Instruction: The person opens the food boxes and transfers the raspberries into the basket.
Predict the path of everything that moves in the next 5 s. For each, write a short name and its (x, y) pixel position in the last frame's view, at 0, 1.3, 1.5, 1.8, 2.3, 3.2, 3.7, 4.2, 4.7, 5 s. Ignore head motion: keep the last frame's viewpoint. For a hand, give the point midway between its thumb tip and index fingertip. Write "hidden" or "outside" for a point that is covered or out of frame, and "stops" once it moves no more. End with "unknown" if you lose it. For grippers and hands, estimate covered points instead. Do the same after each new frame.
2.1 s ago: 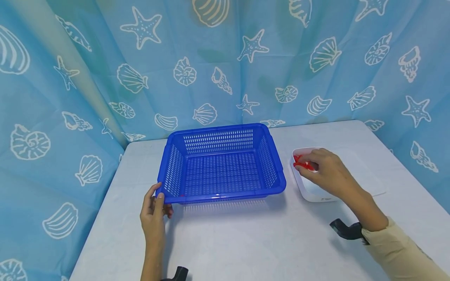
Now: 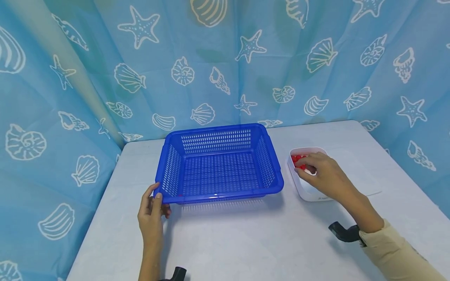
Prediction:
red raspberry: hidden hidden hidden hidden hidden (303, 168) (296, 165) (290, 163) (275, 164) (217, 176)
right hand: (297, 167) (301, 172) (301, 172) (301, 171) (300, 171) (306, 169) (301, 165) (293, 163) (279, 167) (281, 164)

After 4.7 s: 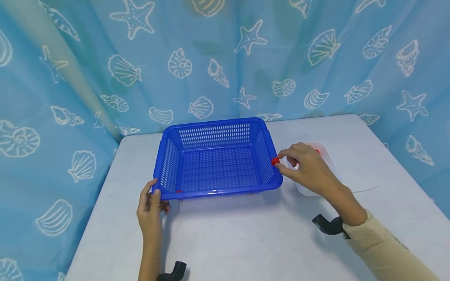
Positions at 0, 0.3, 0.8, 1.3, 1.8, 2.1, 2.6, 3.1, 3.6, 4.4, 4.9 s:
red raspberry: (275, 161) (215, 174) stops
right hand: (278, 163) (280, 160) (300, 160) (305, 163) (308, 162) stops

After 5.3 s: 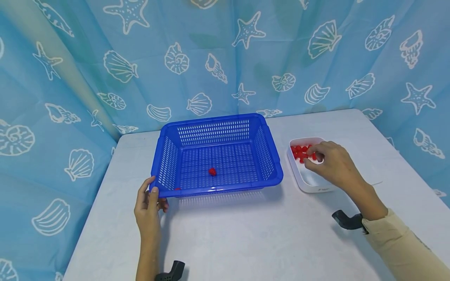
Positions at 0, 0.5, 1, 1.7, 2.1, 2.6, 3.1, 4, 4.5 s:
red raspberry: (304, 156) (299, 155) (289, 158) (279, 158) (226, 142) stops
right hand: (307, 159) (303, 157) (293, 156) (286, 160) (281, 159) (293, 154) (306, 155) (307, 154) (305, 158)

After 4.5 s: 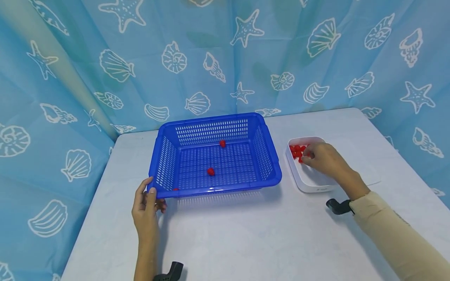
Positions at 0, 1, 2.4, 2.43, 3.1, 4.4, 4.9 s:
red raspberry: (301, 160) (299, 161) (292, 155) (290, 154) (275, 155) (240, 147) (240, 147)
right hand: (304, 158) (299, 162) (293, 154) (292, 154) (277, 157) (273, 153) (295, 137)

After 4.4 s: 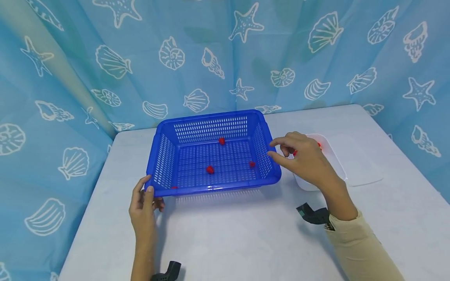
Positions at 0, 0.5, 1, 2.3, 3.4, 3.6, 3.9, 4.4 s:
red raspberry: hidden hidden hidden (313, 144) (305, 137) (302, 136) (296, 138) (284, 141)
right hand: (272, 151) (296, 135) (314, 133) (310, 147) (306, 139) (303, 139) (297, 140) (289, 144)

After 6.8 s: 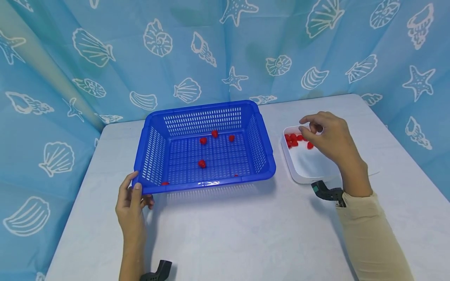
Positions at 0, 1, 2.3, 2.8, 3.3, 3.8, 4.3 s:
right hand: (301, 127) (295, 138) (289, 143) (290, 143) (293, 140) (299, 139) (298, 140)

